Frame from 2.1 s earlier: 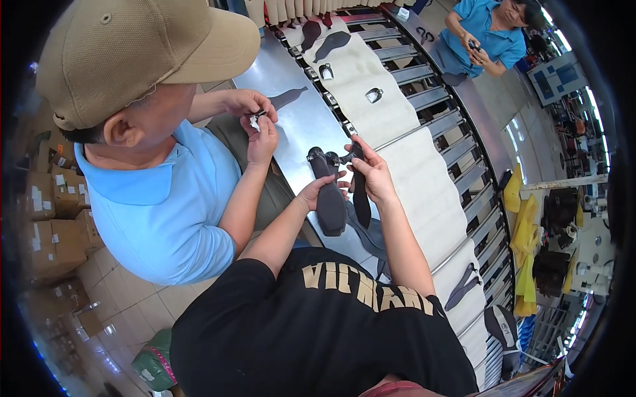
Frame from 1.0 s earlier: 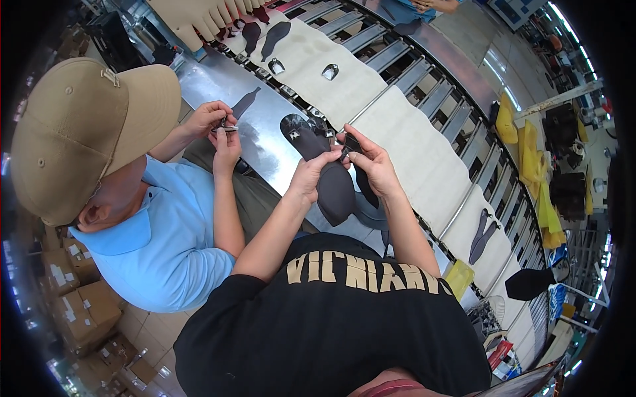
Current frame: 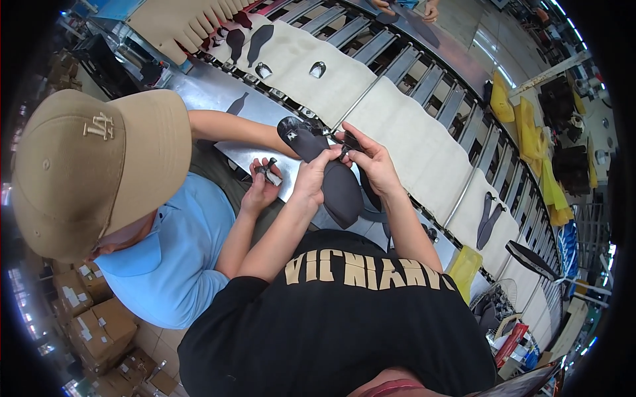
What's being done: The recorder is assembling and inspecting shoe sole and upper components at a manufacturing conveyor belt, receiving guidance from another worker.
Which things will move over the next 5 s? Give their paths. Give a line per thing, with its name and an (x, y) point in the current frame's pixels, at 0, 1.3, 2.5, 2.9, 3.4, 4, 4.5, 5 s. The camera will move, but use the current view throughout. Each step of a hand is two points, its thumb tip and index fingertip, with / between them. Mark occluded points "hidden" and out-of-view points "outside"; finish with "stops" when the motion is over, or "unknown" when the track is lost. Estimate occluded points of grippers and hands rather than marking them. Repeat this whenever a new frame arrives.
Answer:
dark gray sole with glossy heel: (366, 182) (366, 179) (360, 179) (361, 178) (366, 185) (431, 174) (444, 175) (444, 175)
stack of dark gray heeled soles: (329, 176) (333, 176) (334, 172) (334, 171) (339, 171) (342, 170) (357, 173) (357, 166)
dark gray sole with glossy heel: hidden hidden hidden hidden hidden hidden (379, 148) (381, 171)
left hand: (337, 150)/(341, 149) (338, 150)/(344, 150) (338, 145)/(343, 144) (339, 145)/(343, 143) (345, 144)/(349, 145) (339, 141)/(365, 141) (361, 148)/(379, 160) (366, 152)/(378, 150)
right hand: (350, 156)/(344, 126) (349, 156)/(348, 127) (352, 152)/(349, 132) (352, 152)/(350, 134) (356, 152)/(350, 145) (465, 140)/(481, 132) (381, 156)/(380, 150) (391, 150)/(400, 132)

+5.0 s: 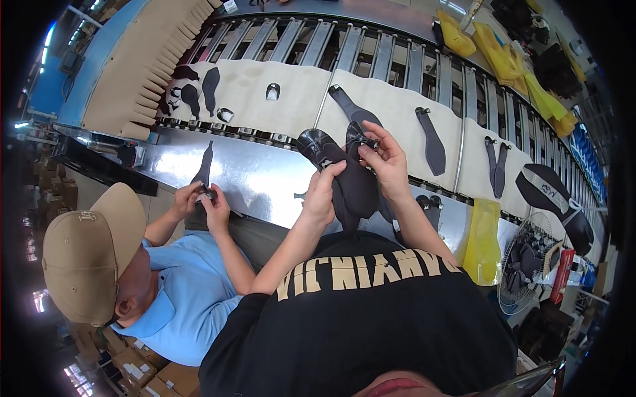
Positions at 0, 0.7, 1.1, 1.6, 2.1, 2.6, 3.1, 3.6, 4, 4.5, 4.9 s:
stack of dark gray heeled soles: (336, 179) (328, 183) (329, 184) (329, 183) (322, 183) (312, 182) (318, 177) (321, 177) (324, 178) (311, 173) (312, 174)
dark gray sole with glossy heel: (361, 174) (352, 177) (352, 178) (354, 172) (378, 147) (369, 182) (364, 193) (368, 195) (362, 185) (353, 171) (359, 170)
left hand: (338, 162)/(350, 153) (336, 171)/(336, 157) (331, 168)/(337, 160) (331, 170)/(335, 156) (298, 176)/(308, 168) (303, 159)/(319, 148) (330, 165)/(327, 145) (336, 166)/(332, 145) (340, 169)/(335, 149) (317, 159)/(319, 147) (316, 160)/(318, 147)
right hand: (362, 149)/(365, 126) (350, 153)/(349, 139) (346, 154)/(350, 130) (349, 150)/(352, 128) (393, 120)/(393, 105) (351, 149)/(343, 138) (339, 161)/(335, 146) (343, 159)/(339, 147) (344, 152)/(339, 148) (346, 169)/(346, 158) (344, 169)/(347, 160)

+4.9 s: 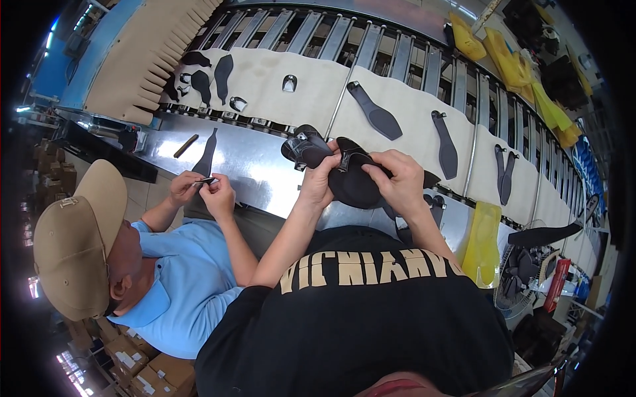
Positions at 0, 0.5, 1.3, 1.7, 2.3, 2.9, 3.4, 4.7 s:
stack of dark gray heeled soles: (333, 170) (329, 166) (309, 223) (290, 255) (283, 245) (261, 265) (277, 233) (295, 222)
dark gray sole with glossy heel: (383, 169) (389, 168) (385, 207) (371, 235) (374, 232) (373, 228) (363, 227) (357, 222)
left hand: (339, 156)/(340, 143) (336, 158)/(340, 132) (327, 209)/(329, 208) (302, 241)/(301, 238) (301, 241)/(297, 236) (272, 251)/(272, 252) (291, 232)/(264, 211) (298, 194)/(300, 203)
right hand: (368, 168)/(373, 158) (369, 165)/(369, 156) (379, 192)/(384, 185) (365, 225)/(373, 224) (370, 222)/(379, 222) (369, 218)/(376, 218) (359, 219)/(368, 216) (351, 215)/(360, 211)

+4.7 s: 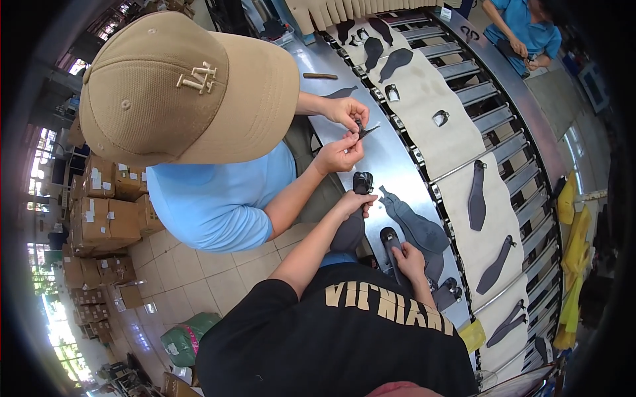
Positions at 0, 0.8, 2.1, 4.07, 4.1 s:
stack of dark gray heeled soles: (354, 213) (353, 212) (362, 171) stops
dark gray sole with glossy heel: (396, 258) (395, 257) (387, 234) stops
slim brown hand tool: (320, 75) (320, 75) (330, 62) (357, 97) (358, 96)
small glossy black heel piece: (364, 130) hidden hidden (345, 58) (346, 57)
left hand: (377, 197)/(371, 204) (376, 197)/(371, 204) (347, 113)/(362, 130) (341, 95)/(360, 105) (340, 95)/(360, 106)
right hand: (394, 249)/(401, 253) (393, 249)/(400, 252) (339, 74)/(342, 71) (358, 106)/(359, 100) (359, 104)/(357, 99)

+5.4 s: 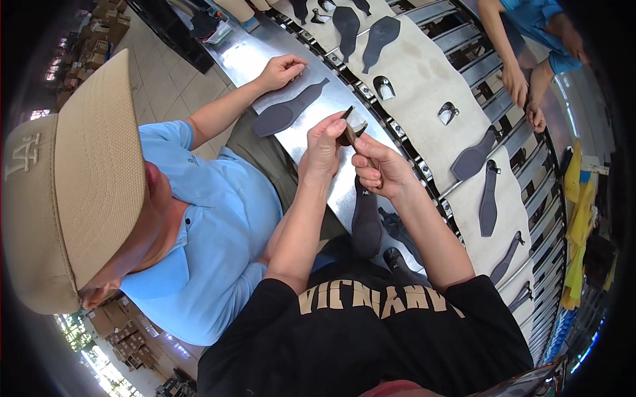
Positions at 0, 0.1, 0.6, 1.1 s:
slim brown hand tool: (357, 146) (357, 147) (378, 138) (392, 183)
small glossy black heel piece: (350, 129) (350, 131) (341, 129) (318, 113)
left hand: (340, 121)/(346, 114) (343, 122)/(348, 116) (332, 108)/(338, 124) (299, 88)/(320, 115)
right hand: (358, 140)/(354, 139) (358, 140)/(355, 140) (379, 127)/(366, 130) (394, 192)/(395, 174)

